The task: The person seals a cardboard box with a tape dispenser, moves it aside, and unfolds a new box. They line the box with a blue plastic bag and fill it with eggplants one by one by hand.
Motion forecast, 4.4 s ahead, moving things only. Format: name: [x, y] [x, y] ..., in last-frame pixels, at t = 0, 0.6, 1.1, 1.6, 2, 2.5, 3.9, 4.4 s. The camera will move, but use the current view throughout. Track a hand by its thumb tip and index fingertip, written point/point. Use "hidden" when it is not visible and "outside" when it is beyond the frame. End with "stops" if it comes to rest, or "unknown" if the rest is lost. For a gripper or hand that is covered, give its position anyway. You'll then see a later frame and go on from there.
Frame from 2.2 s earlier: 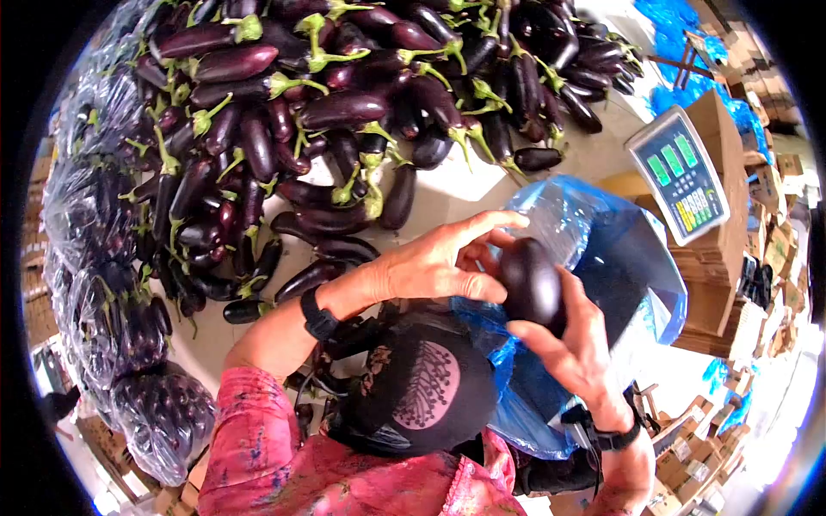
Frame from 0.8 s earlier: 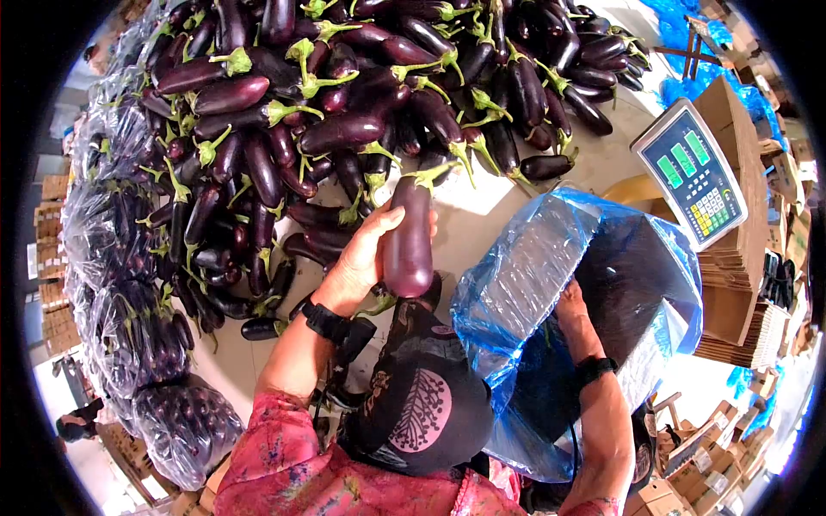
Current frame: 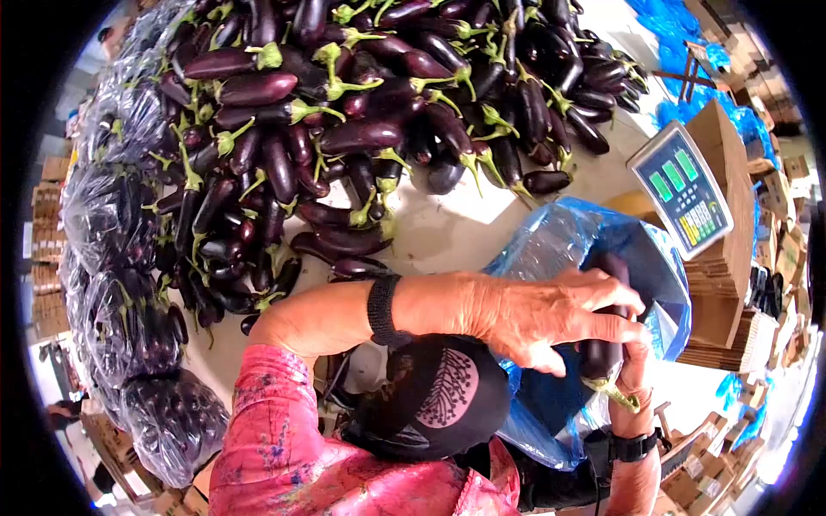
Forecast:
purple eggplant: [604, 316] [573, 294] hidden hidden hidden hidden hidden hidden
purple eggplant: [449, 129] [449, 129] [468, 131] [515, 159] [559, 206] [563, 242] [305, 355] [305, 355]
plump purple eggplant: hidden hidden hidden hidden hidden hidden [296, 386] [253, 351]
left hand: [562, 364]/[640, 344] [435, 179]/[423, 165] [456, 155]/[463, 148] [459, 204]/[500, 180] [500, 238]/[524, 189] [531, 298]/[535, 230] [295, 383]/[296, 385] [247, 366]/[254, 336]
right hand: [637, 310]/[600, 288] [562, 292]/[563, 290] [552, 293]/[564, 295] [567, 294]/[578, 289] [584, 299]/[572, 288] [563, 268]/[558, 239] [487, 286]/[482, 279] [489, 286]/[486, 278]

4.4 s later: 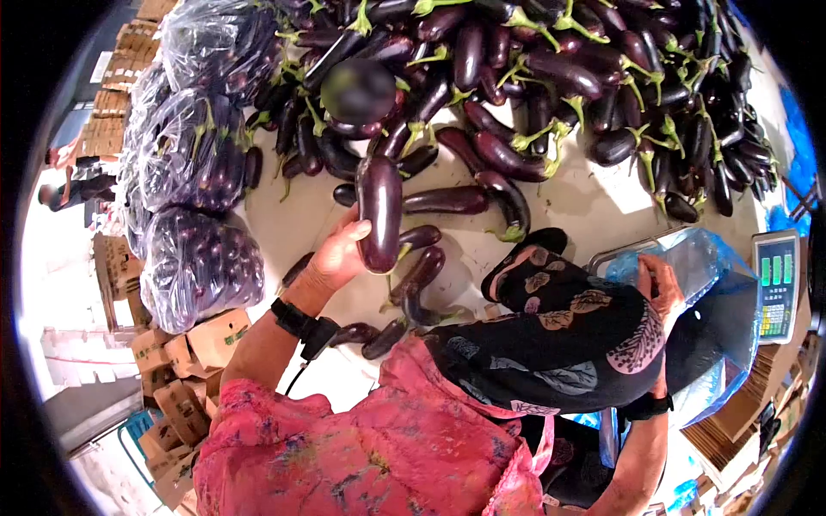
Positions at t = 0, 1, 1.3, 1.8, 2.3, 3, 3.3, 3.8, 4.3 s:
plump purple eggplant: [378, 213] [452, 174] [525, 155] [731, 398] hidden hidden hidden hidden hidden
small reddish eggplant: [421, 273] [421, 273] [421, 273] [421, 273] [421, 273] [373, 270] [364, 276] stops
short dark eggplant: [346, 193] [346, 193] [346, 193] [346, 193] [346, 193] [346, 193] [346, 193] [346, 193] [398, 212]
left hand: [366, 226]/[384, 199] [402, 164]/[473, 178] [485, 157]/[540, 145] [728, 342]/[766, 363] [419, 244]/[422, 240] [376, 287]/[372, 266] [404, 330]/[395, 307] [378, 246]/[370, 232] [393, 232]/[399, 227]
right hand: [644, 266]/[645, 257] [646, 282]/[648, 274] [677, 294]/[673, 288] [769, 378]/[746, 332] [648, 337]/[641, 326] [631, 355]/[629, 347] [630, 353]/[628, 346] [628, 350]/[627, 342] [621, 331]/[621, 323]

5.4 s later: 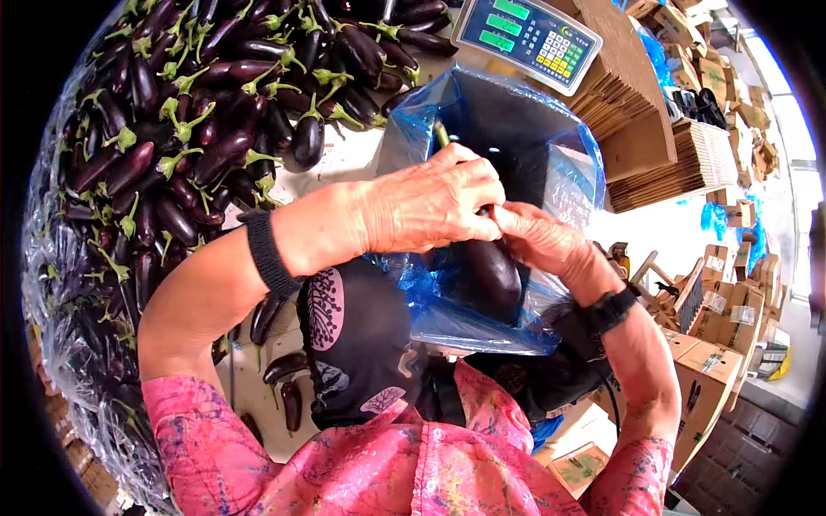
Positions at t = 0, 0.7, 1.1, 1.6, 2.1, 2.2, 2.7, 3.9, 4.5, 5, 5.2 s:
cardboard box lined with blue bag: [490, 206] [490, 206] [490, 206] [490, 206] [490, 206] [490, 206] [476, 225] [470, 218] [454, 236] [466, 218] [454, 212]
purple eggplant: [287, 366] [287, 366] [287, 366] [262, 388] [261, 430] [261, 430] [261, 430] hidden hidden hidden hidden
small reddish eggplant: [292, 404] [292, 404] [292, 404] [263, 422] [261, 451] [261, 451] [261, 451] hidden hidden hidden hidden
small curved dark eggplant: [323, 396] [323, 396] [323, 396] [282, 425] [289, 451] [289, 451] hidden hidden hidden hidden hidden
left hand: [457, 231]/[499, 227] [322, 342]/[317, 331] [325, 387]/[307, 368] [294, 408]/[283, 384] [337, 423]/[324, 409] [347, 425]/[339, 415] [299, 370]/[297, 361] [364, 214]/[372, 205] [331, 280]/[345, 262] [262, 280]/[257, 271] [236, 277]/[226, 268]
right hand: [499, 202]/[461, 209] [448, 244]/[455, 243] [456, 254]/[469, 249] [458, 261]/[475, 254] [455, 264]/[474, 256] [455, 266]/[475, 257] [527, 216]/[540, 199] [594, 118]/[580, 125] [565, 135]/[559, 115] [574, 159]/[571, 151] [598, 157]/[599, 141]

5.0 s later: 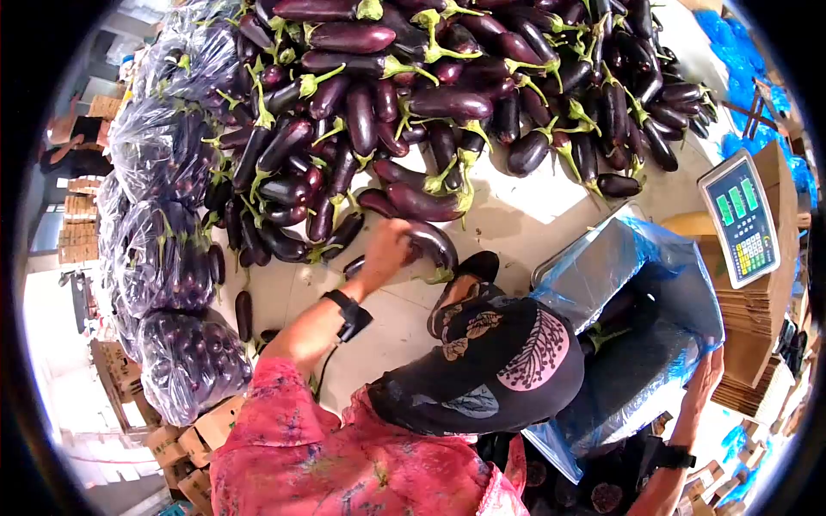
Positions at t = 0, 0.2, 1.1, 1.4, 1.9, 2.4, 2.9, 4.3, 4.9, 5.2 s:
dark purple eggplant: [343, 170] [343, 170] [343, 170] [349, 175] [417, 188] [716, 361] [633, 309] hidden hidden hidden
plump dark eggplant: [284, 191] [284, 191] [284, 191] [284, 191] [284, 191] [284, 191] [284, 191] [569, 261] [579, 359] [600, 345]
left hand: [409, 239]/[410, 228] [386, 216]/[383, 201] [357, 188]/[330, 164] [352, 191]/[350, 186] [379, 215]/[425, 202] [684, 401]/[708, 335] [464, 259]/[473, 241] [596, 406]/[675, 281] [447, 241]/[453, 230] [418, 261]/[419, 251]
right hand: [710, 345]/[709, 334] [728, 360]/[733, 347] [579, 403]/[580, 387] [587, 402]/[590, 385] [613, 389]/[618, 368] [734, 370]/[732, 321] [621, 330]/[652, 300] [717, 315]/[684, 300] [601, 330]/[629, 320] [626, 339]/[662, 311]

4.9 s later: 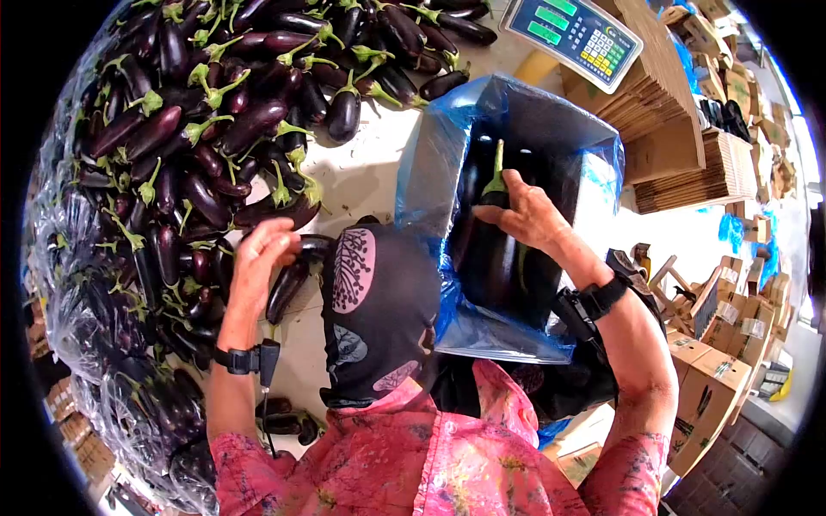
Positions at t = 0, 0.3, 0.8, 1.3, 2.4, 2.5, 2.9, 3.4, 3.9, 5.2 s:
plump dark eggplant: [493, 252] [486, 223] [477, 251] hidden hidden hidden hidden hidden hidden hidden
long purple eggplant: [256, 209] [256, 209] [256, 209] [256, 209] [256, 200] [241, 195] [393, 140] [537, 201] [508, 200] hidden
curved reddish-purple eggplant: [287, 217] [287, 217] [287, 217] [287, 217] [287, 217] [287, 217] [287, 217] [287, 217] [287, 217] [325, 152]
left hand: [287, 236]/[292, 223] [289, 267]/[291, 259] [314, 286]/[316, 277] [301, 293]/[298, 281] [268, 194]/[261, 181] [244, 197]/[237, 174] [354, 282]/[361, 228] [340, 175]/[351, 146] [291, 256]/[290, 246] [244, 110]/[282, 77]
right hand: [479, 213]/[506, 186] [495, 203]/[513, 154] [496, 215]/[477, 186] [481, 197]/[511, 170] [483, 206]/[495, 179] [481, 203]/[489, 184] [481, 155]/[434, 147] [532, 188]/[547, 184] [496, 209]/[524, 178] [569, 224]/[570, 197]

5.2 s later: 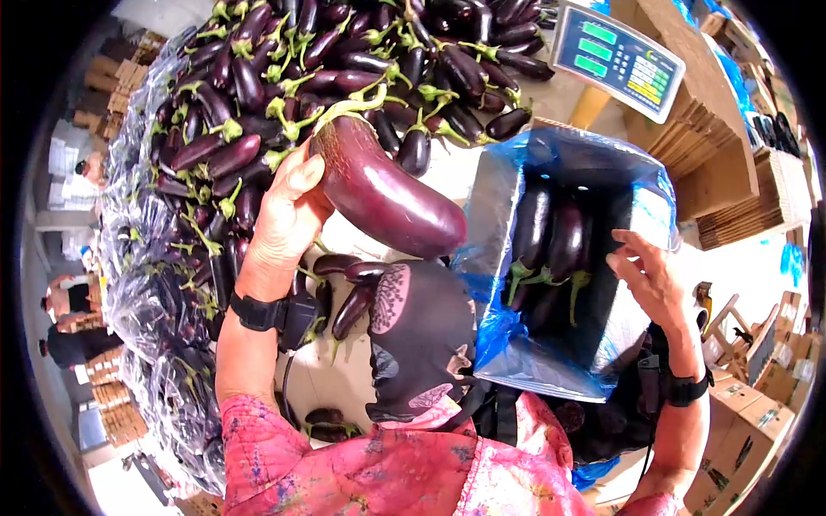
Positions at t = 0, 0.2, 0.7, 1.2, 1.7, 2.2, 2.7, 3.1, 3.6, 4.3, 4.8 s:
curved reddish-purple eggplant: [385, 193] [442, 195] [629, 269] [581, 270] [574, 274] [555, 275] [521, 303] [525, 278] stops
long purple eggplant: [282, 220] [282, 220] [282, 220] [282, 220] [282, 220] [282, 220] [282, 220] [282, 220] [282, 220] [293, 225] [304, 196]
left hand: [313, 158]/[346, 127] [364, 143]/[405, 104] [574, 201]/[582, 191] [581, 221]/[561, 184] [569, 248]/[556, 169] [582, 253]/[549, 181] [545, 285]/[541, 254] [560, 269]/[542, 222] [274, 247]/[269, 241] [294, 231]/[297, 227] [288, 232]/[302, 197]
right hand: [613, 262]/[617, 236] [594, 286]/[604, 234] [628, 338]/[571, 245] [637, 265]/[552, 261] [595, 253]/[536, 281] [658, 252]/[627, 244] [621, 272]/[615, 257] [586, 289]/[590, 276] [552, 310]/[555, 304] [546, 313]/[546, 302] [556, 305]/[554, 293]

